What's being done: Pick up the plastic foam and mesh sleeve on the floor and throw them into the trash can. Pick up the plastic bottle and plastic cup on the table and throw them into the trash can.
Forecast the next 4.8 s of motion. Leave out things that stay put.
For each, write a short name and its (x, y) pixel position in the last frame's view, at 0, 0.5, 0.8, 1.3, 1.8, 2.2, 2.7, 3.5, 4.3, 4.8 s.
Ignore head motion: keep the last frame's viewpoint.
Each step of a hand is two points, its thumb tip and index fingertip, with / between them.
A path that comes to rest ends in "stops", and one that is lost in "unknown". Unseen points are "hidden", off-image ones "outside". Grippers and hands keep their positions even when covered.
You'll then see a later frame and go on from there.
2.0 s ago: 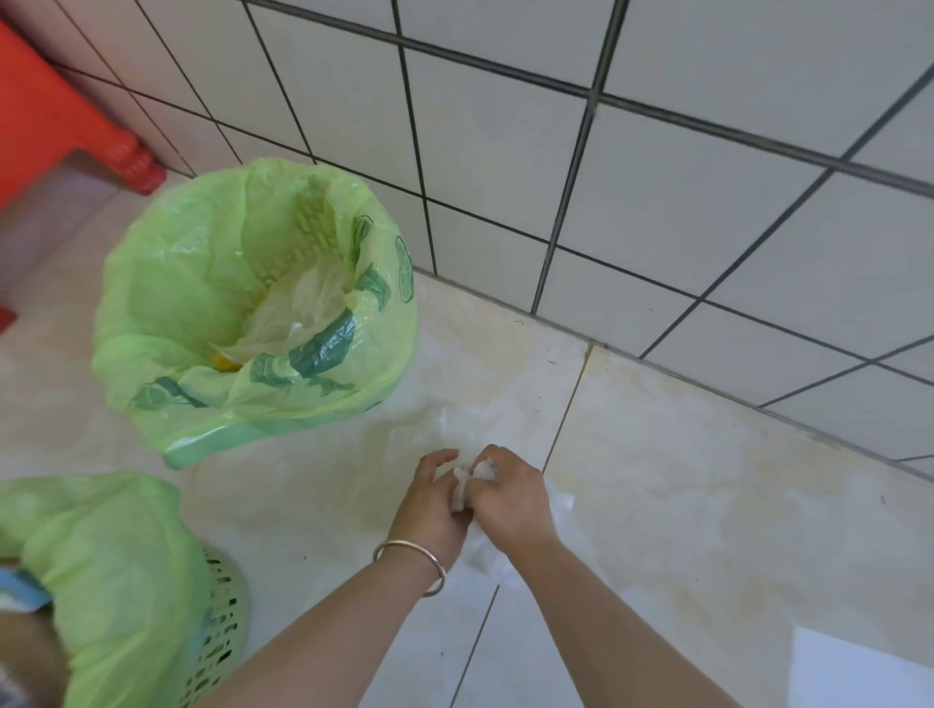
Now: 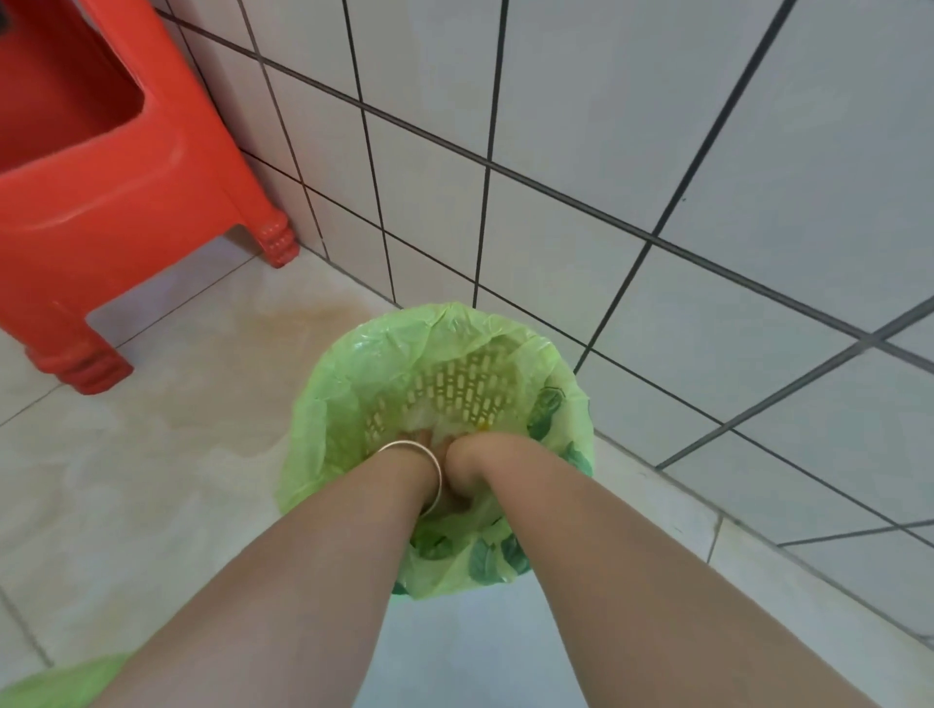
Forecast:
white plastic foam and mesh sleeve bunch: (441, 447) (473, 499) hidden hidden hidden hidden hidden hidden hidden hidden
right hand: (453, 485)/(448, 448) (495, 406)/(471, 365) (576, 282)/(501, 230) unknown

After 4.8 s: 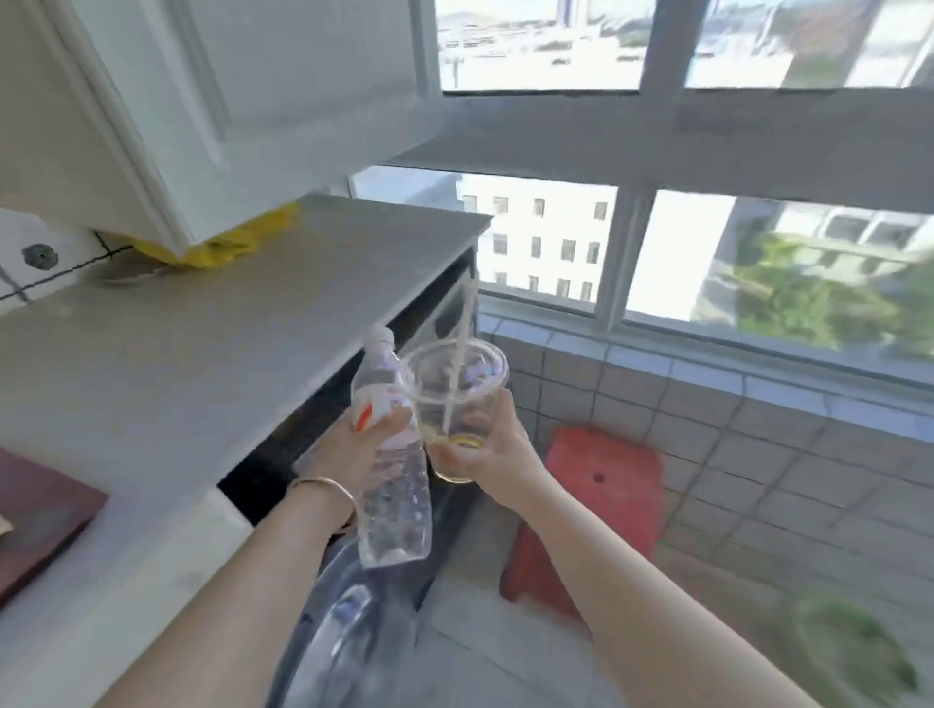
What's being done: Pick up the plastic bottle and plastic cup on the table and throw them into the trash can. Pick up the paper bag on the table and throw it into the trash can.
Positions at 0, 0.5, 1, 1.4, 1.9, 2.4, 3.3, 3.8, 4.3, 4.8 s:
clear plastic bottle with red and white label: (388, 453) (854, 591) outside (901, 610) (839, 632) (839, 622) stops
clear plastic cup with straw: (455, 404) outside outside outside (867, 671) stops
left hand: (411, 407)/(403, 405) outside/(862, 550) outside (917, 637)/(907, 601) (851, 655)/(832, 617) (878, 597)/(890, 585) (414, 666)/(423, 649) outside outside outside
right hand: (423, 444)/(464, 390) outside outside outside (859, 665)/(886, 660) (904, 608)/(896, 602) (458, 613)/(450, 621) outside outside outside

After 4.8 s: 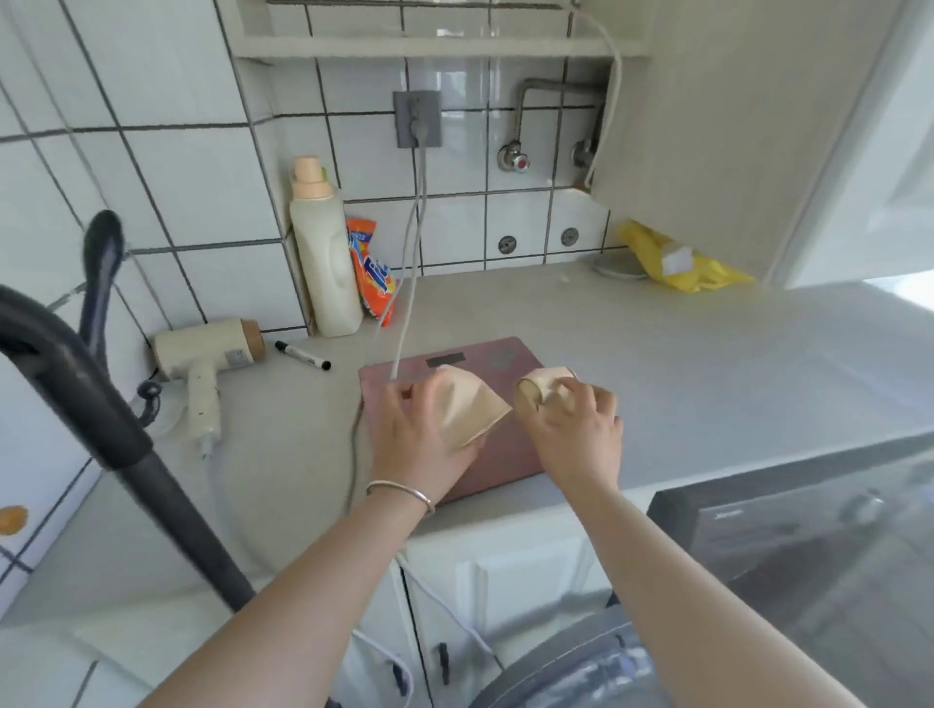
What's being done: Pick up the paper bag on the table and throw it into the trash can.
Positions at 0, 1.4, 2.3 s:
larger folded brown paper bag: (464, 406) hidden outside
smaller rolled brown paper bag: (549, 390) hidden outside

